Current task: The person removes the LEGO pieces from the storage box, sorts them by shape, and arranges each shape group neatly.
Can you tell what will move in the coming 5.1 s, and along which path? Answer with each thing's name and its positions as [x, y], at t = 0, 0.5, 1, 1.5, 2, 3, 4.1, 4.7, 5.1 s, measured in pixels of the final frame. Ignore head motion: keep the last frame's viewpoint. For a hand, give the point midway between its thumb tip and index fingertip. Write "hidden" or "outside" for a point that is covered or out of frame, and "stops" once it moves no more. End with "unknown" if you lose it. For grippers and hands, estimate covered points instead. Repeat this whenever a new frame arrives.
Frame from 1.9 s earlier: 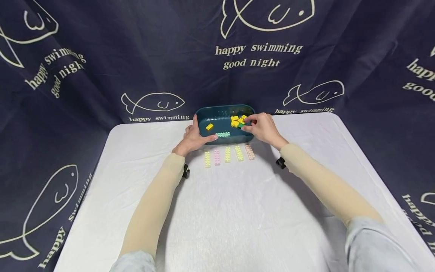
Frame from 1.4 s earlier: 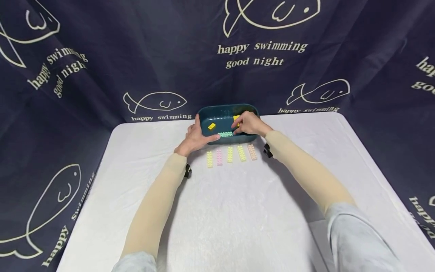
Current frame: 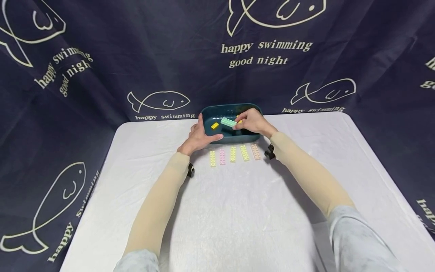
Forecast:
long mint green LEGO brick: [228, 122] [237, 123] [248, 127] [258, 133] [266, 136] [268, 145] [266, 149] stops
right hand: [238, 126] [247, 128] [259, 132] [268, 138] [276, 143] [277, 152] [275, 142] [255, 125] [241, 118]

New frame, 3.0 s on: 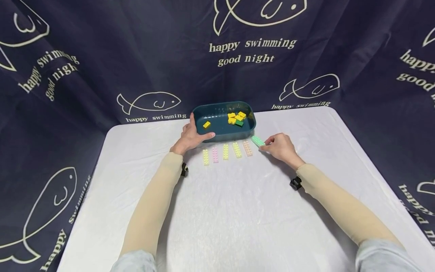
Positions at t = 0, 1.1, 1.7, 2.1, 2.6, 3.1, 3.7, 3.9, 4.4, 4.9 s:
right hand: [267, 147] [265, 138] [245, 123] [231, 116] [220, 117] [214, 121] [211, 123] stops

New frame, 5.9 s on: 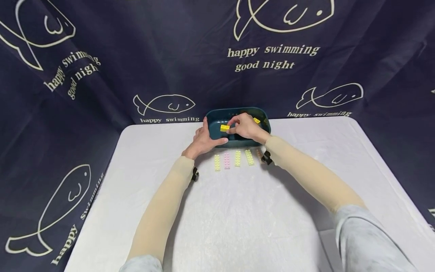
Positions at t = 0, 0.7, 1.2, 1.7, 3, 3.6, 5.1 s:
short yellow LEGO brick: [225, 128] [230, 136] [223, 162] [222, 176] [219, 179] stops
right hand: [230, 130] [237, 138] [230, 166] [229, 183] [240, 153] [252, 129] [246, 125]

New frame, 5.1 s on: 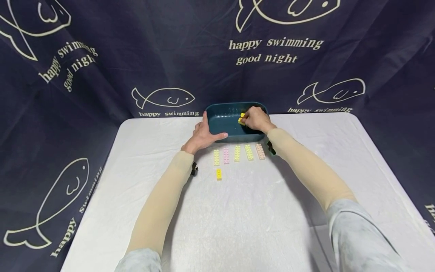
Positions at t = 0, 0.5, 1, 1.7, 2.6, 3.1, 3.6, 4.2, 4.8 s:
short yellow LEGO brick: [242, 121] [241, 121] [239, 117] [239, 117] [240, 128] [240, 140] [236, 159] [233, 168] [232, 170]
right hand: [246, 121] [247, 123] [244, 119] [244, 119] [245, 131] [244, 144] [239, 165] [236, 172] [236, 178]

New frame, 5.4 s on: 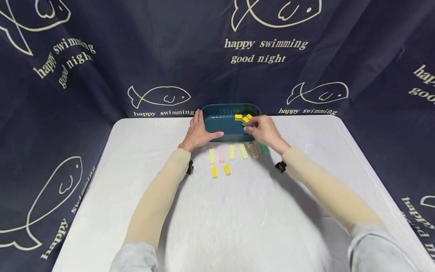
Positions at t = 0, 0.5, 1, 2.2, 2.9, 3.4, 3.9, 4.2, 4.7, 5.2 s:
short dark green LEGO brick: [245, 125] [245, 125] [245, 122] [239, 115] [241, 114] [241, 116] [241, 130] [241, 142] [240, 160] [240, 165]
right hand: [249, 129] [252, 122] [252, 123] [244, 121] [245, 119] [246, 123] [246, 135] [247, 148] [247, 166] [247, 173]

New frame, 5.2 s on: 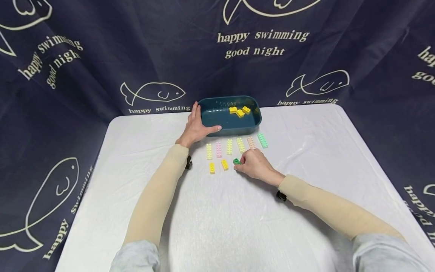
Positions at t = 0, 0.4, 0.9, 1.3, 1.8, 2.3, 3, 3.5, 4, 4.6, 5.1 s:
short yellow LEGO brick: [246, 110] [246, 110] [246, 110] [246, 110] [246, 110] [241, 110] [239, 106] [235, 103] [236, 107] [240, 123] [247, 150]
right hand: [243, 170] [243, 170] [247, 158] [246, 127] [248, 111] [247, 113] [244, 110] [240, 106] [241, 110] [245, 127] [252, 156]

